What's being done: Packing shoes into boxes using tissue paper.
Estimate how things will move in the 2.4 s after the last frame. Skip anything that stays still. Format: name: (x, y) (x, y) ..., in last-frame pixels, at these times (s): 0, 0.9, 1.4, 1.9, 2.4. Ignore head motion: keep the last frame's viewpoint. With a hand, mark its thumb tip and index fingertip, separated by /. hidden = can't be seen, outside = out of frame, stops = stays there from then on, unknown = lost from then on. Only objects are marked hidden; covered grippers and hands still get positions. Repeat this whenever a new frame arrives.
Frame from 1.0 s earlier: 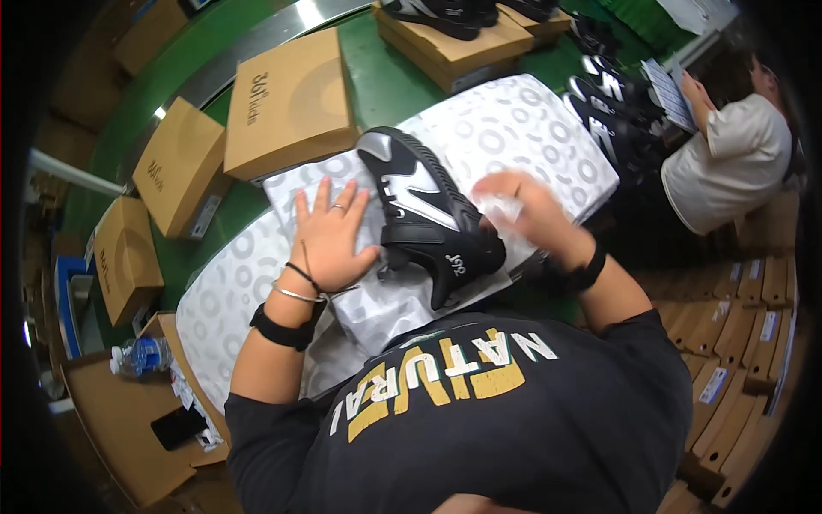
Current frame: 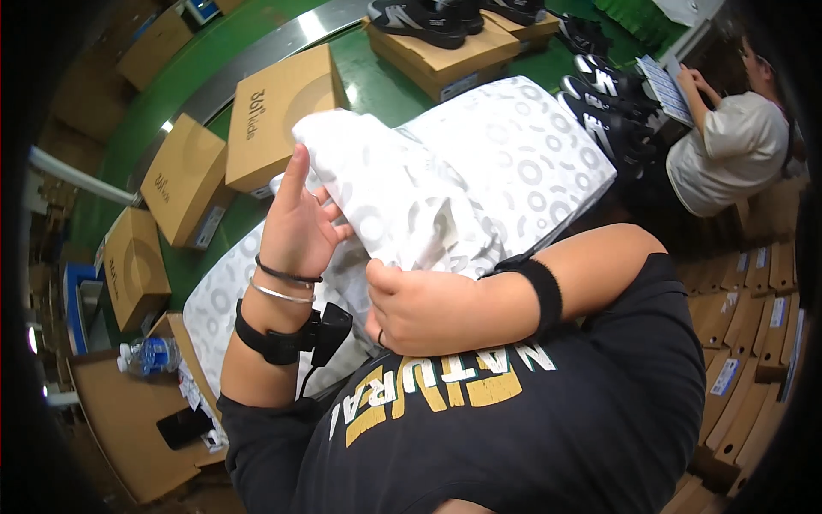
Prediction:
patterned white tissue paper sheet: (398, 206) (399, 191) (391, 217) (391, 217) (367, 199)
brown cardboard shoebox: (283, 116) (283, 116) (302, 89) (299, 100) (283, 83)
left hand: (296, 145)/(327, 151) (303, 222)/(306, 234) (266, 125)/(270, 138) (283, 160)/(272, 163) (316, 250)/(275, 206)
right hand: (401, 320)/(395, 300) (502, 97)/(486, 96) (442, 78)/(436, 26) (401, 63)/(405, 78) (440, 201)/(414, 166)

